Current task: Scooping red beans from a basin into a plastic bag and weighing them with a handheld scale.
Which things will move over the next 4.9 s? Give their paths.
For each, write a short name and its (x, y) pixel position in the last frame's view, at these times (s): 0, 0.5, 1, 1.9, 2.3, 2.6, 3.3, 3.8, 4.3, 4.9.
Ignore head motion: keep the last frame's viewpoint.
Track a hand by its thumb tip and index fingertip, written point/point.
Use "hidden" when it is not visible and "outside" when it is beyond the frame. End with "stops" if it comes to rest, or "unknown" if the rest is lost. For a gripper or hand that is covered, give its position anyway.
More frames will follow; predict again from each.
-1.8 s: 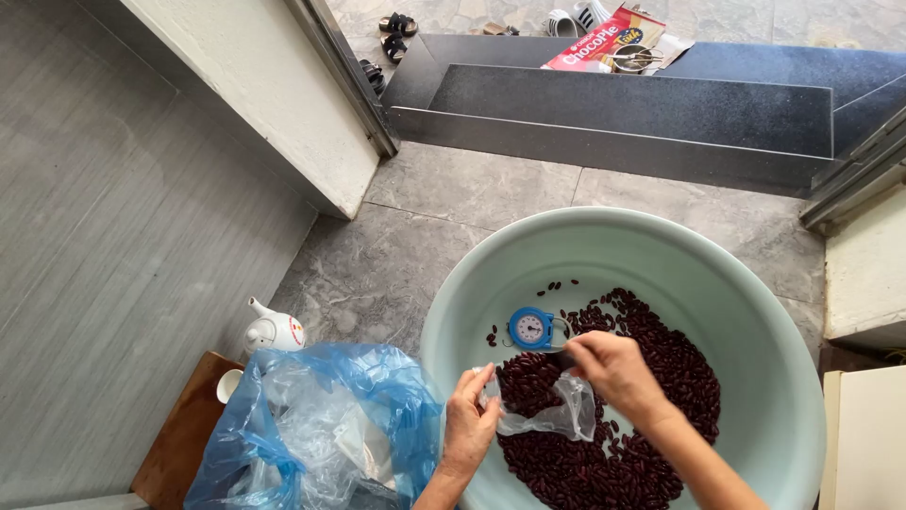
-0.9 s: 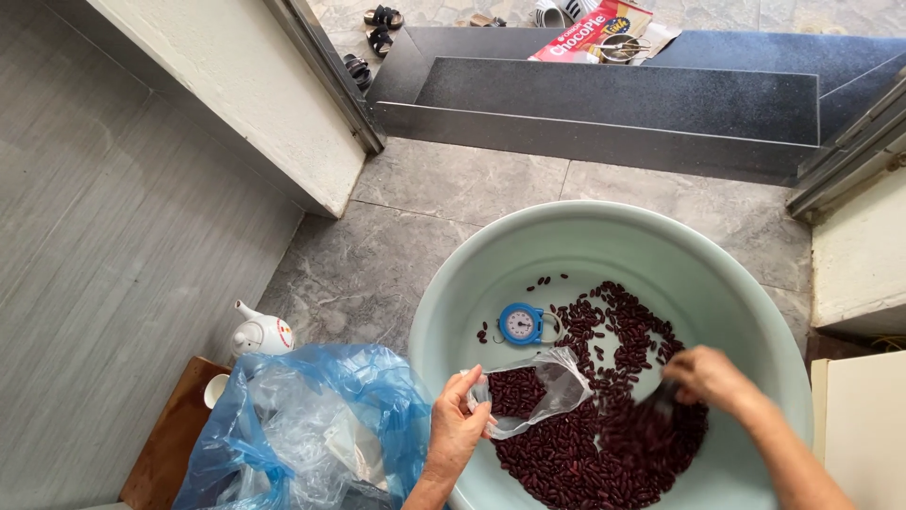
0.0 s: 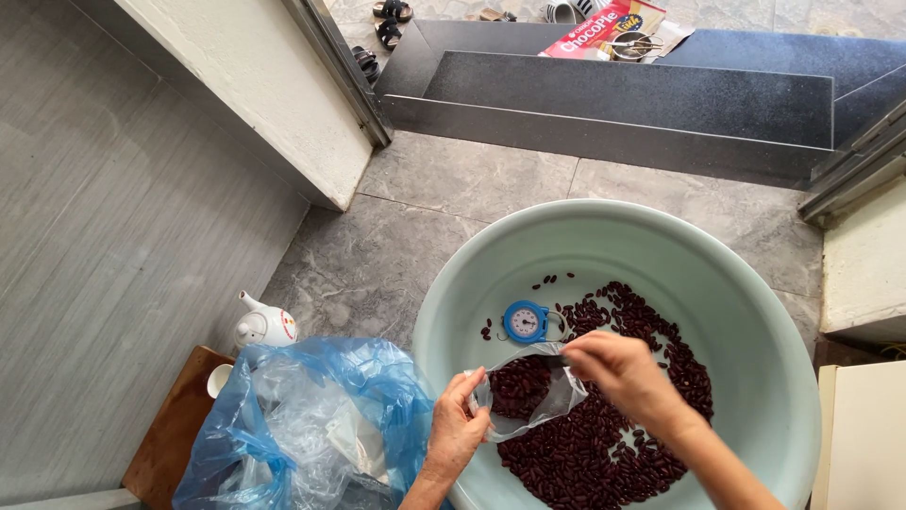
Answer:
metal scoop spoon: (546, 364) (625, 318) (609, 402) (619, 428) (627, 417) (557, 376) (632, 359) (614, 444) (617, 438) (569, 327)
right hand: (571, 360)/(560, 356) (655, 318)/(649, 314) (618, 386)/(614, 389) (626, 400)/(623, 410) (643, 365)/(643, 386) (583, 367)/(574, 368) (661, 347)/(657, 341) (627, 412)/(625, 420) (636, 382)/(636, 400) (616, 343)/(606, 330)

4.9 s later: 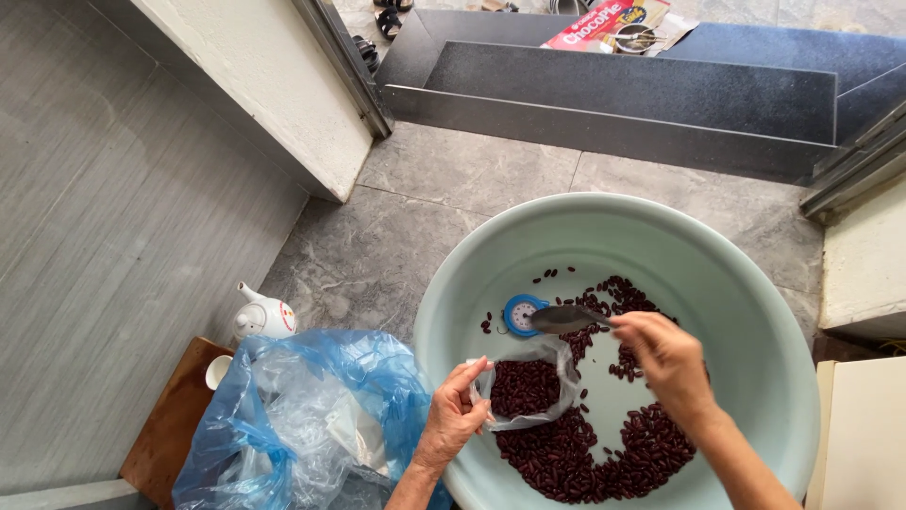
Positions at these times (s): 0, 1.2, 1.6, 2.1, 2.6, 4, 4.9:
small clear plastic bag of red beans: (528, 385) (518, 377) (542, 392) (540, 392) (524, 410) (533, 390) (531, 400)
metal scoop spoon: (572, 319) (624, 353) stops
blue handheld hanging scale: (524, 316) (524, 316) (524, 316) (524, 316) (524, 316) (524, 316) (566, 323)
left hand: (487, 404)/(486, 356) (467, 381)/(470, 352) (476, 385)/(473, 386) (506, 403)/(504, 409) (521, 417)/(521, 390) (555, 413)/(551, 408) (508, 373)/(514, 350)
right hand: (618, 336)/(608, 323) (561, 371)/(557, 366) (487, 437)/(488, 432) (586, 382)/(581, 379) (538, 439)/(537, 433) (542, 416)/(546, 412) (600, 328)/(604, 323)

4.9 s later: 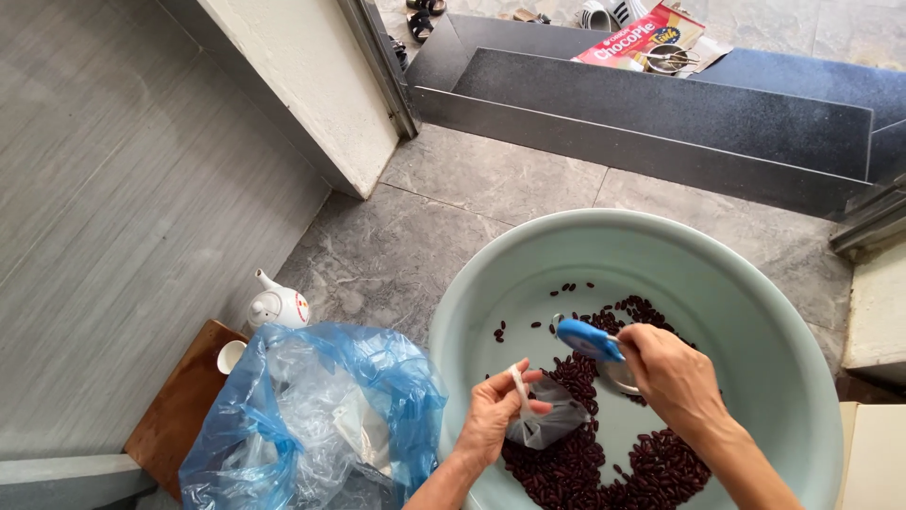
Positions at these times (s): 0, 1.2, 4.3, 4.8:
small clear plastic bag of red beans: (545, 414) (535, 444) outside outside
blue handheld hanging scale: (587, 340) (537, 425) outside outside
left hand: (524, 385)/(530, 362) (510, 399)/(516, 387) unknown
right hand: (622, 347)/(626, 342) (542, 400)/(548, 383) unknown

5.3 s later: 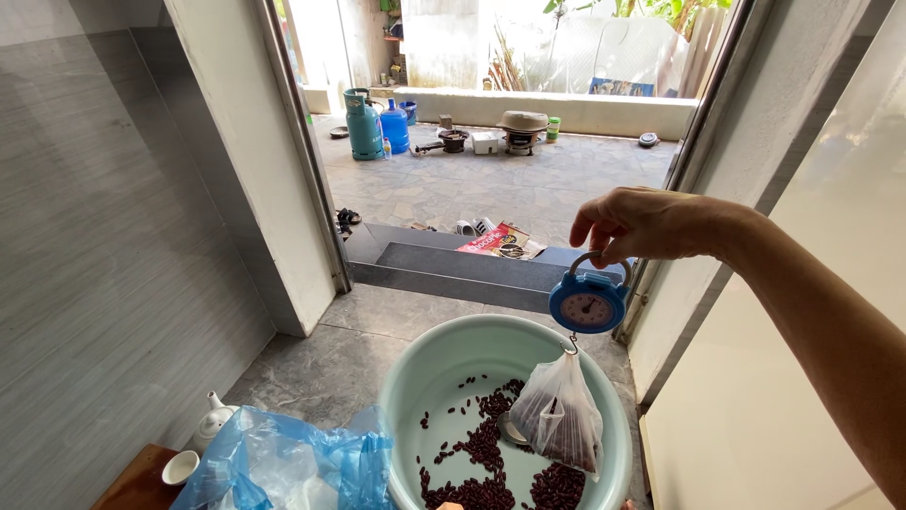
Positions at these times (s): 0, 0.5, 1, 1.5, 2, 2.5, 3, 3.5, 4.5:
small clear plastic bag of red beans: (559, 412) (541, 438) (487, 448) (475, 440) (473, 440) (477, 456) stops
metal scoop spoon: (515, 431) (515, 431) (515, 431) (515, 431) (515, 431) (515, 431) (515, 431) (515, 431) (535, 430)
blue handheld hanging scale: (586, 305) (525, 329) (472, 316) (453, 327) (446, 335) (451, 342) (510, 332) (535, 452) (525, 440)
right hand: (589, 262)/(578, 248) (548, 312)/(537, 297) (489, 362)/(476, 352) (464, 375)/(459, 372) (453, 383)/(451, 380) (458, 390)/(455, 387) (535, 363)/(531, 362) (566, 470)/(565, 473) (570, 449)/(568, 448)

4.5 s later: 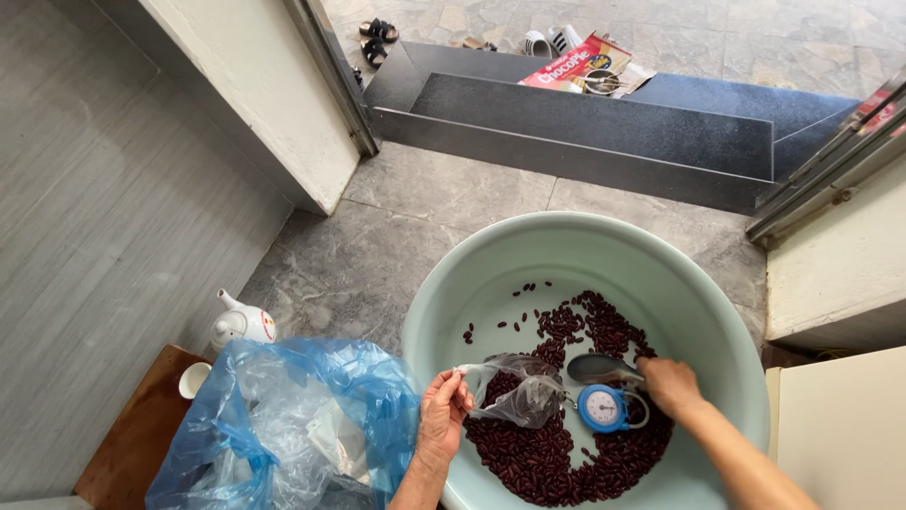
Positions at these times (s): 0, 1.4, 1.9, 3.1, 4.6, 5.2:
small clear plastic bag of red beans: (517, 392) (516, 396) (505, 398) (515, 399) (521, 411) (509, 380)
metal scoop spoon: (606, 370) (524, 373) (549, 397) (562, 473) stops
blue handheld hanging scale: (602, 408) (602, 408) (602, 408) (608, 377) (477, 382) (505, 346)
left hand: (457, 375)/(460, 376) (482, 385)/(488, 383) (469, 381)/(475, 378) (470, 382)/(474, 381) (509, 382)/(504, 376) (494, 411)/(483, 376)
right hand: (645, 376)/(642, 372) (561, 389)/(542, 375) (601, 390)/(582, 389) (627, 370)/(636, 373) (489, 374)/(504, 366) (533, 329)/(540, 317)

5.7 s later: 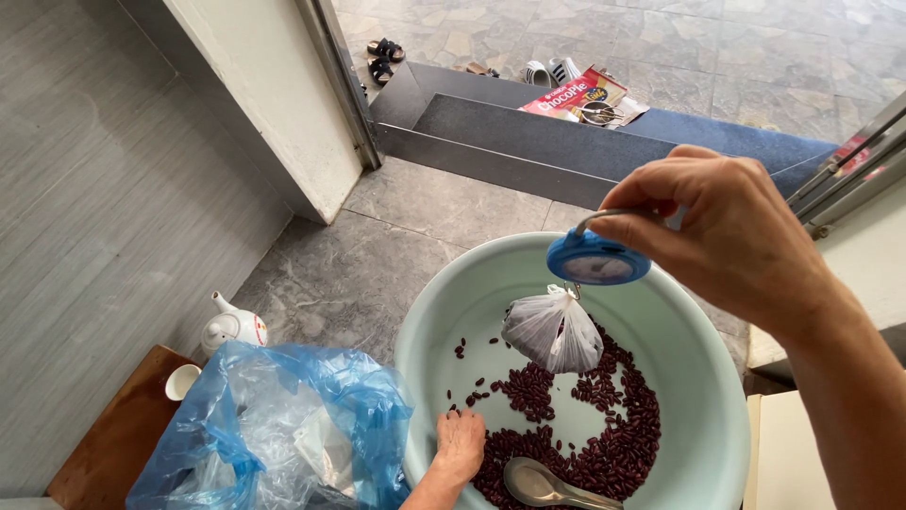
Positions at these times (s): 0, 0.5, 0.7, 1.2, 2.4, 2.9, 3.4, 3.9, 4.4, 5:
small clear plastic bag of red beans: (552, 331) (562, 340) (564, 339) (572, 327) (628, 317) (639, 334) (633, 337) (583, 374) (585, 374) (578, 371)
blue handheld hanging scale: (597, 261) (614, 249) (618, 246) (633, 229) (734, 179) (739, 209) (724, 233) (611, 322) (596, 326) (586, 331)
right hand: (601, 232)/(606, 221) (618, 208)/(626, 193) (624, 205)/(631, 188) (641, 179)/(647, 171) (761, 105)/(755, 105) (758, 143)/(759, 141) (734, 183)/(734, 179) (616, 298)/(616, 296) (598, 311)/(602, 307) (590, 321)/(596, 316)

